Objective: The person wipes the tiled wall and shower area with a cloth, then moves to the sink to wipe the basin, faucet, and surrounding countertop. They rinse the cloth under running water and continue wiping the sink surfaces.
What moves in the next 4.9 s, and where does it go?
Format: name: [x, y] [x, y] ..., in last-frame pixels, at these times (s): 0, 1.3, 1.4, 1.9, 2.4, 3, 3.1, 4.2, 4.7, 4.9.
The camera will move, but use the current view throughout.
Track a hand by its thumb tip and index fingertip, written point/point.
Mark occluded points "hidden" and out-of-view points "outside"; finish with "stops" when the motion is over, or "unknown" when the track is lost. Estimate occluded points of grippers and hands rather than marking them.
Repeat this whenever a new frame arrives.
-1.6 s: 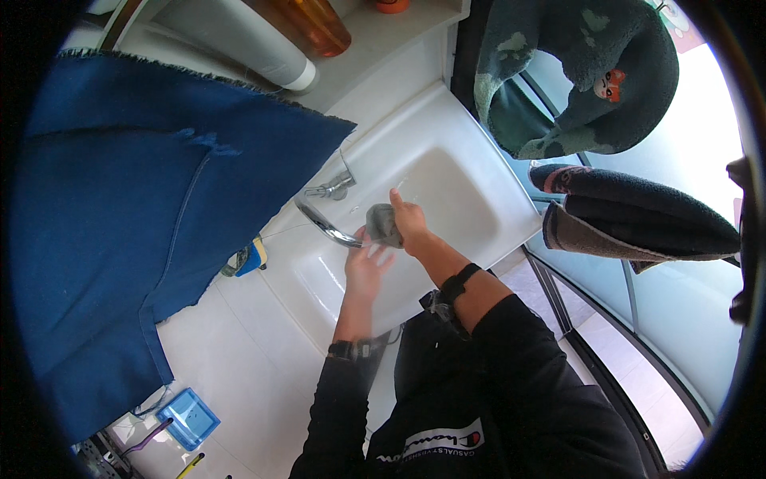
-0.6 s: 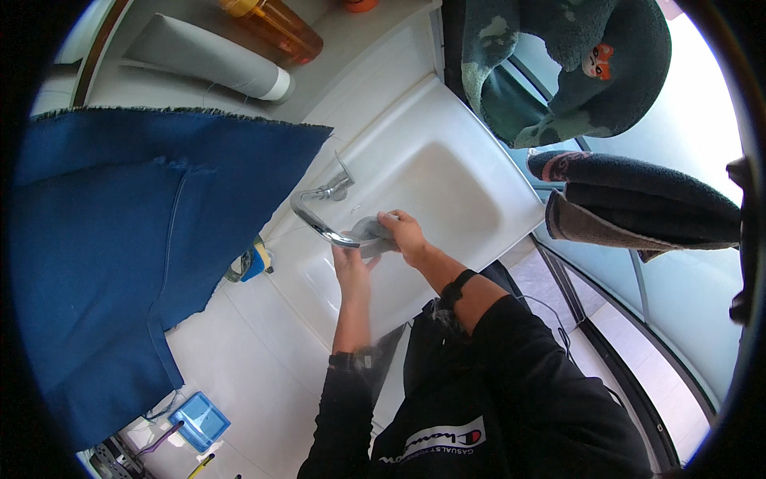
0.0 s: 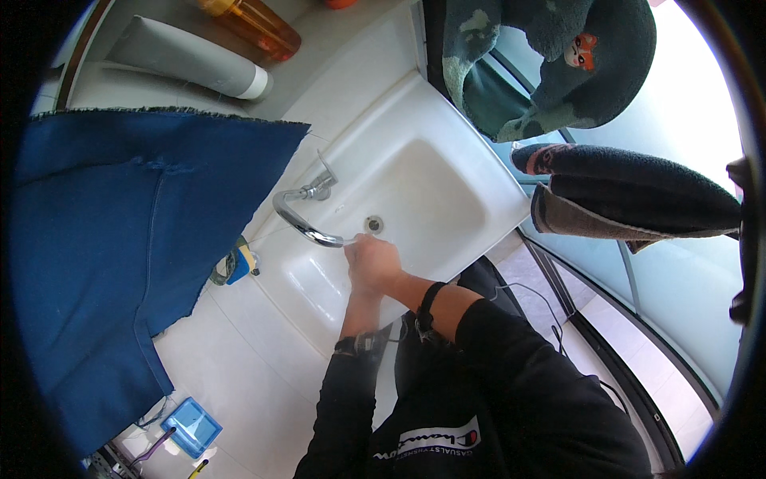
green-grey cloth: hidden [377, 276] [377, 275] [371, 265] [365, 254] [356, 237] [357, 235] [348, 235] [363, 234] [359, 237]
left hand: [356, 242]/[371, 234] [360, 254]/[375, 246] [359, 254]/[374, 246] [345, 263]/[362, 254] [327, 244]/[344, 236] [326, 242]/[327, 239] [326, 243]/[328, 241] [325, 229]/[338, 220] [353, 245]/[349, 244] [334, 239]/[342, 246]
right hand: [344, 250]/[357, 251] [361, 232]/[373, 247] [364, 232]/[375, 246] [332, 266]/[348, 275] [408, 213]/[416, 219] [348, 229]/[349, 230] [350, 225]/[349, 227] [361, 208]/[353, 223] [358, 196]/[358, 217] [353, 216]/[352, 225]

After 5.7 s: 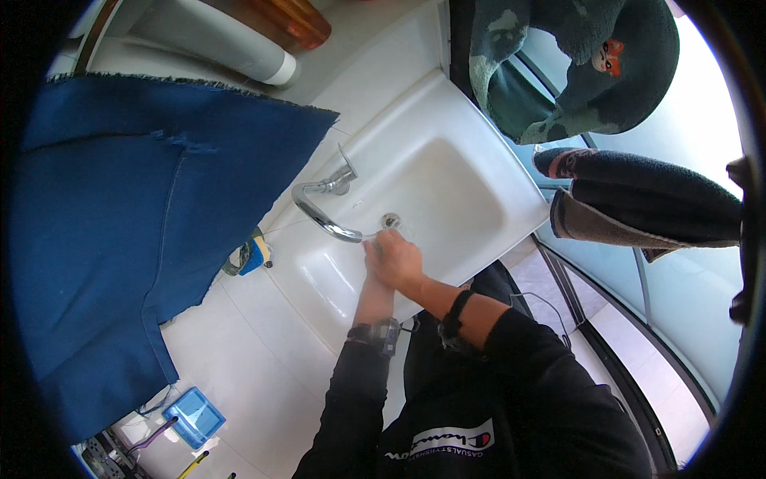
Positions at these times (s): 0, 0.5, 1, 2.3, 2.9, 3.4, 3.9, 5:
green-grey cloth: [377, 248] [387, 244] hidden [394, 227] [363, 244] hidden hidden [388, 245]
left hand: [376, 224]/[388, 221] [375, 241]/[387, 241] [376, 241]/[385, 238] [375, 226]/[367, 223] [343, 234]/[360, 222] [355, 236]/[373, 229] [362, 236]/[381, 235] [373, 238]/[381, 227]
right hand: [368, 245]/[378, 244] [387, 222]/[400, 224] [372, 239]/[379, 245] [407, 202]/[404, 210] [365, 253]/[361, 240] [348, 253]/[350, 248] [356, 244]/[355, 241] [361, 156]/[365, 145]

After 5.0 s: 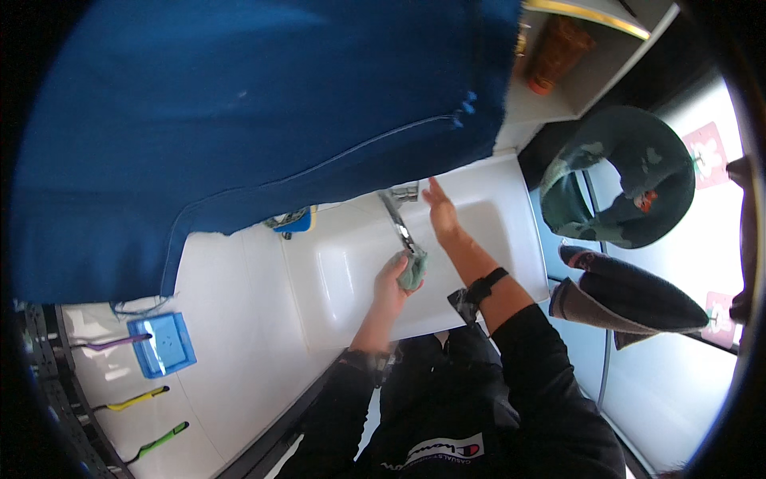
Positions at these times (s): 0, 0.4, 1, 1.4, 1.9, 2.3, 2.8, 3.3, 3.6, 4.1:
green-grey cloth: [412, 269] [406, 284] hidden hidden hidden hidden [419, 283] [412, 291] [416, 283] [418, 286]
left hand: [404, 257]/[411, 252] [384, 268]/[405, 264] [401, 272]/[411, 265] [394, 261]/[401, 253] [401, 267]/[409, 262] [410, 273]/[425, 277] [415, 284]/[411, 279] [417, 311]/[407, 310] [395, 298]/[387, 301] [456, 330]/[442, 293]
right hand: [423, 186]/[426, 179] [422, 208]/[424, 201] [388, 288]/[382, 289] [383, 254]/[382, 260] [394, 248]/[392, 259] [416, 248]/[412, 255] [426, 280]/[430, 275] [425, 289]/[426, 281] [443, 281]/[444, 277] [436, 304]/[425, 283]

